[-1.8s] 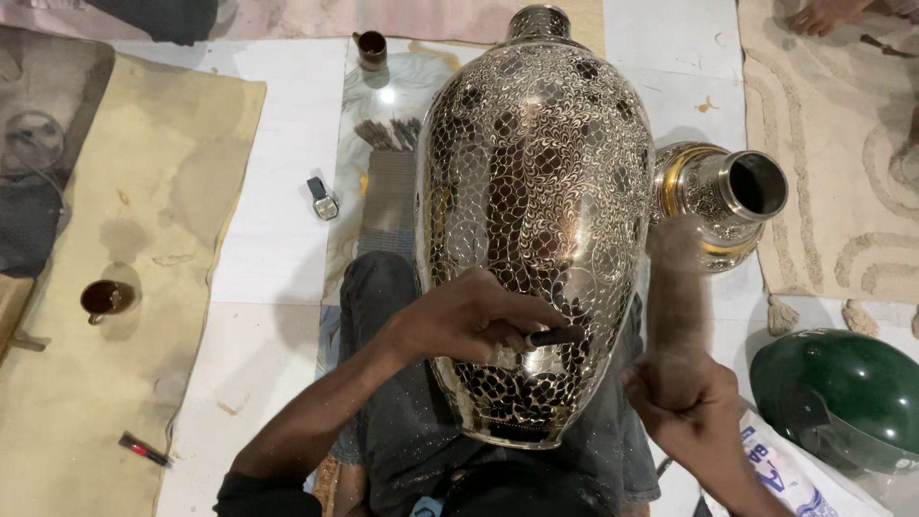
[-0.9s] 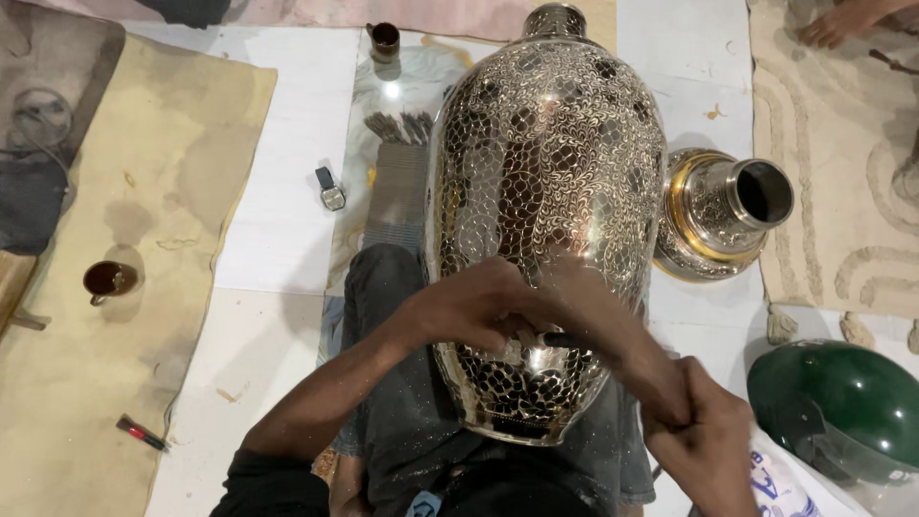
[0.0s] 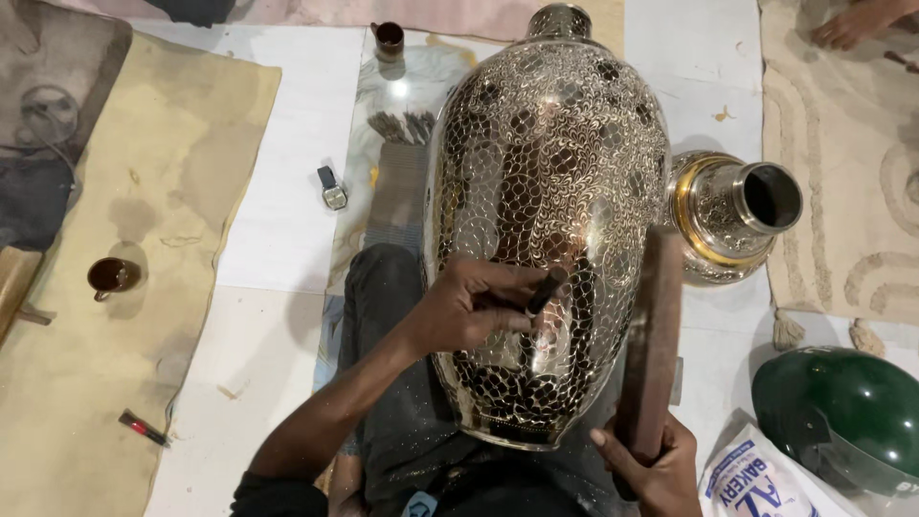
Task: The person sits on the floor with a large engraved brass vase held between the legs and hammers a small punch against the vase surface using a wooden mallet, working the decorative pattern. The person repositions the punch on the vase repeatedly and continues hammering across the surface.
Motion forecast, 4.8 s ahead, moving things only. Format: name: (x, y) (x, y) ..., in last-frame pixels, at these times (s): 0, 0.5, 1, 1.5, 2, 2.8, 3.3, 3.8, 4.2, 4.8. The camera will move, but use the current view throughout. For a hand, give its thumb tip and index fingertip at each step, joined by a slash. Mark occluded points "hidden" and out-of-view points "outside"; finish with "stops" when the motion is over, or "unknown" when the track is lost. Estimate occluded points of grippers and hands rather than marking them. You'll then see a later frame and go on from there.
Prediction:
wooden mallet stick: (653, 342) (622, 303) (622, 168) (521, 207) (530, 195) (533, 186) (533, 196) (520, 234) (517, 246) (595, 160)
small dark metal punch: (543, 294) (524, 296) (511, 287) (509, 286) (514, 278) (515, 283) (515, 285) (518, 287) (518, 289) (523, 283)
left hand: (521, 314)/(554, 275) (486, 296)/(538, 278) (483, 291)/(520, 266) (482, 290)/(515, 286) (479, 287)/(523, 260) (485, 289)/(525, 270) (489, 288)/(521, 288) (485, 288)/(526, 275) (486, 287)/(533, 280) (478, 292)/(530, 267)
right hand: (596, 437)/(610, 427) (600, 404)/(617, 376) (637, 317)/(646, 289) (623, 320)/(623, 291) (614, 307)/(614, 280) (617, 305)/(628, 280) (625, 316)/(622, 293) (630, 317)/(619, 283) (626, 307)/(616, 273) (640, 316)/(635, 289)

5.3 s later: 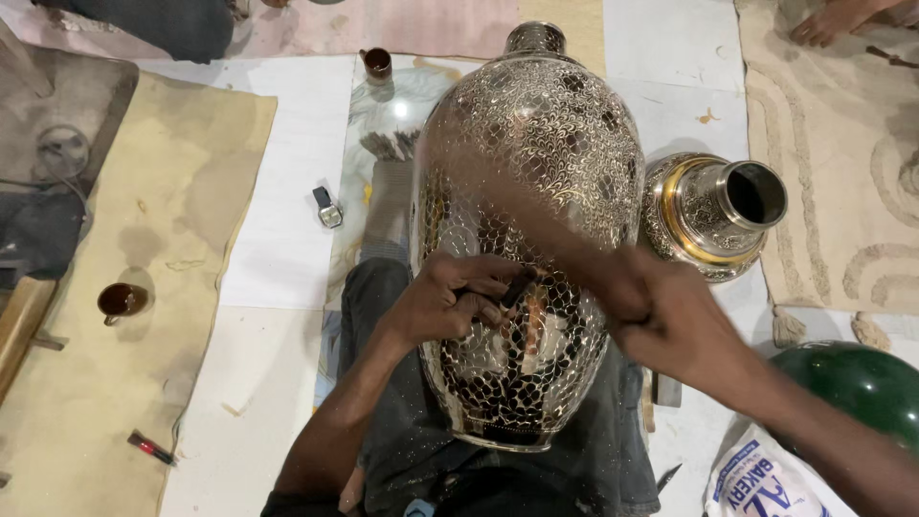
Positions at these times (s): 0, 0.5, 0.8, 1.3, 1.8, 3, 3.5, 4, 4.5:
wooden mallet stick: (538, 227) (534, 238) (536, 254) (697, 140) (627, 149) (595, 207) (630, 116) (519, 236) (577, 164)
small dark metal punch: (517, 289) (521, 290) (521, 297) (524, 280) (523, 281) (505, 274) (512, 287) stops
left hand: (475, 298)/(518, 287) (466, 312)/(523, 272) (474, 299)/(522, 280) (479, 288)/(532, 266) (477, 287)/(530, 260) (479, 290)/(509, 250) (485, 300)/(515, 267) stops
right hand: (619, 321)/(614, 285) (639, 326)/(627, 296) (637, 334)/(635, 302) (620, 292)/(634, 288) (622, 291)/(640, 286) (589, 332)/(601, 307) (605, 270)/(626, 249) (632, 311)/(618, 277) (618, 287)/(614, 257)

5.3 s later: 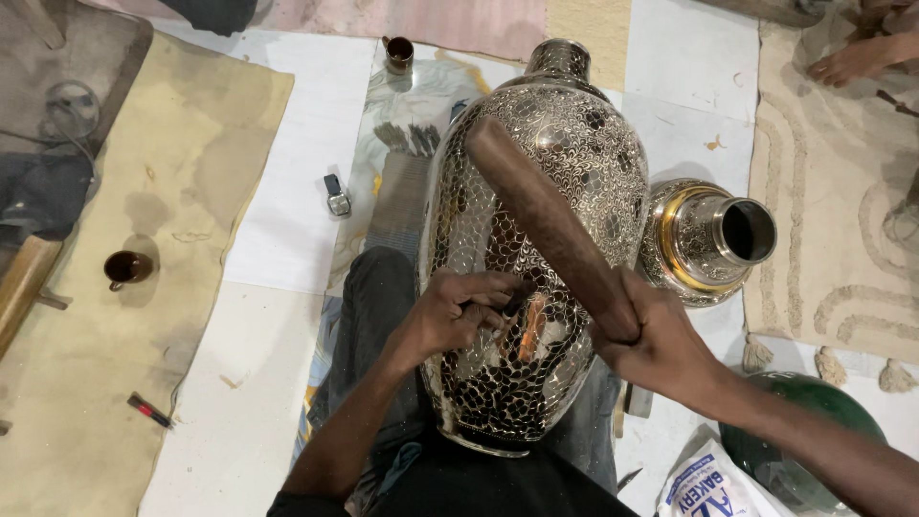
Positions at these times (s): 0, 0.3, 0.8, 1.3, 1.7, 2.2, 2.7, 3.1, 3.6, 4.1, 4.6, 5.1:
wooden mallet stick: (554, 230) (539, 260) (569, 276) (589, 273) (569, 277) (599, 282) (573, 308) (627, 289) (552, 262) (543, 212) (556, 206) (574, 199)
small dark metal punch: (517, 299) (520, 303) (526, 306) (528, 309) (528, 314) (528, 317) (527, 321) (502, 285) stops
left hand: (475, 305)/(518, 283) (474, 308)/(515, 289) (476, 307)/(521, 290) (472, 321)/(528, 294) (482, 314)/(529, 299) (486, 322)/(536, 294) (490, 316)/(535, 297) (482, 300)/(507, 266) (471, 290)/(516, 274) (472, 290)/(510, 276) (465, 291)/(511, 272) (475, 293)/(517, 269)
right hand: (618, 343)/(612, 318) (619, 355)/(624, 320) (634, 373)/(629, 341) (621, 368)/(634, 342) (605, 360)/(615, 329) (615, 377)/(629, 351) (628, 395)/(638, 363) (589, 389)/(601, 372) (594, 353)/(601, 315) (611, 314)/(612, 289) (609, 318)/(614, 289) (609, 317)/(619, 296)

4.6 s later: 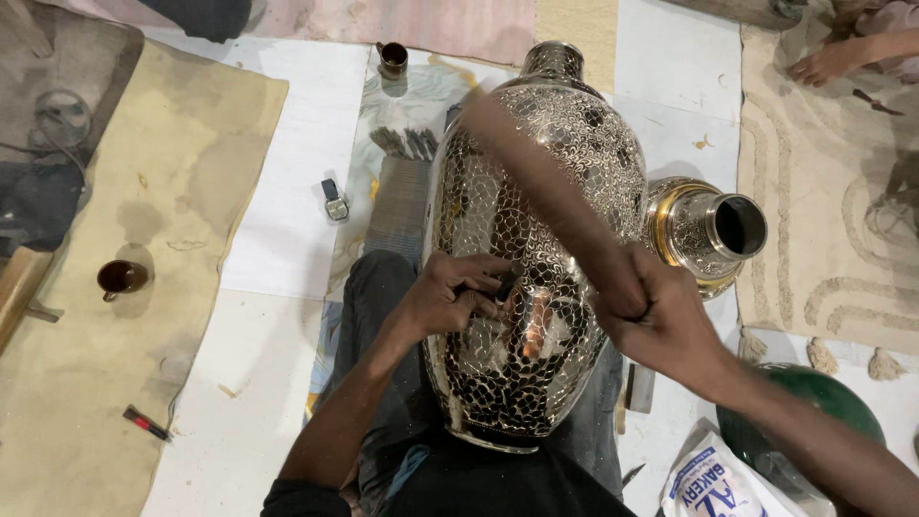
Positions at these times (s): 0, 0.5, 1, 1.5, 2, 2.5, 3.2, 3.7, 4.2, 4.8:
wooden mallet stick: (556, 204) (573, 197) (531, 245) (559, 243) (564, 275) (597, 284) (572, 287) (610, 266) (575, 150) (511, 146)
small dark metal punch: (507, 286) (510, 287) (514, 287) (518, 292) (523, 299) (529, 303) (529, 310) (500, 268) (499, 274) (503, 276)
left hand: (466, 292)/(512, 271) (476, 293)/(518, 268) (471, 289)/(513, 280) (472, 295)/(524, 280) (478, 309)/(525, 283) (488, 315)/(530, 285) (489, 317)/(540, 292) (486, 290)/(501, 266) (488, 286)/(497, 263) (487, 283)/(502, 268)
right hand: (612, 313)/(616, 284) (612, 312)/(620, 291) (617, 323)/(613, 294) (622, 327)/(623, 304) (632, 352)/(635, 319) (630, 357)/(639, 326) (634, 363)/(639, 339) (586, 369)/(596, 356) (603, 294)/(604, 255) (594, 278)/(589, 253)

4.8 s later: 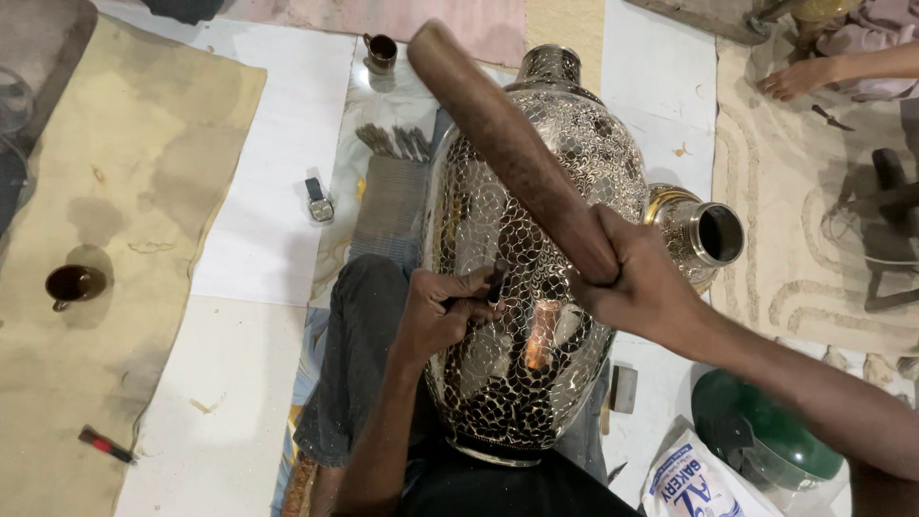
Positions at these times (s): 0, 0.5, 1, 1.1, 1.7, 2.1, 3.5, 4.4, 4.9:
wooden mallet stick: (514, 154) (491, 234) (495, 239) (505, 212) (586, 131) (485, 170) (495, 146) (486, 221) (492, 237)
right hand: (595, 289)/(590, 263) (604, 304)/(594, 278) (599, 309)/(591, 276) (586, 306)/(582, 272) (577, 273)/(594, 248) (589, 276)/(579, 251) (578, 272)/(585, 246) (597, 292)/(592, 264) (605, 293)/(592, 267)

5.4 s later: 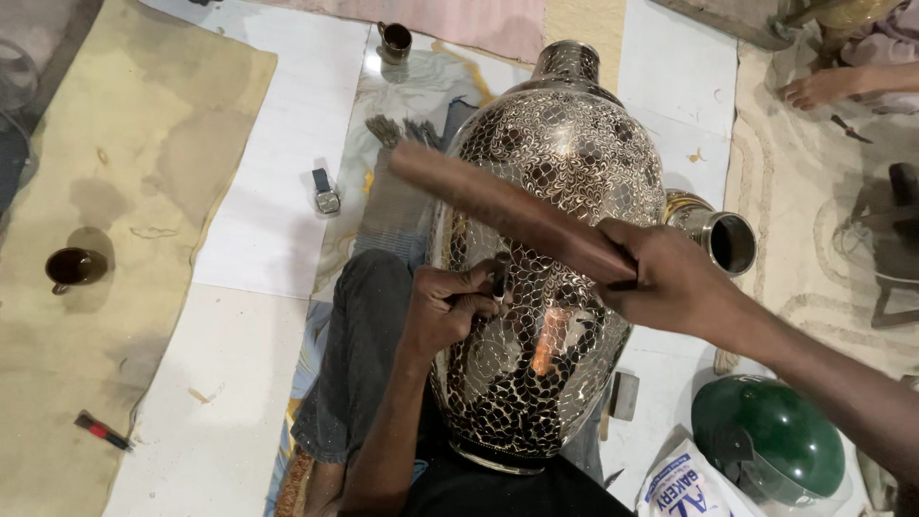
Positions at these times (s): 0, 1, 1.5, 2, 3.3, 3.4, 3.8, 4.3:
wooden mallet stick: (513, 213) (513, 175) (530, 155) (594, 180) (492, 191) (487, 223) (490, 201) (498, 215)
small dark metal punch: (500, 279) (504, 281) (504, 285) (421, 231) (495, 268) stops
left hand: (490, 285)/(502, 272) (480, 291)/(499, 274) (479, 287)/(500, 274) (438, 257)/(441, 241) (483, 282)/(496, 263) stops
right hand: (607, 295)/(593, 264) (606, 278)/(609, 258) (605, 290)/(606, 261) (595, 309)/(603, 283) (601, 288)/(587, 254) (600, 281)/(588, 247) (604, 295)/(595, 259) (600, 291)/(594, 258)

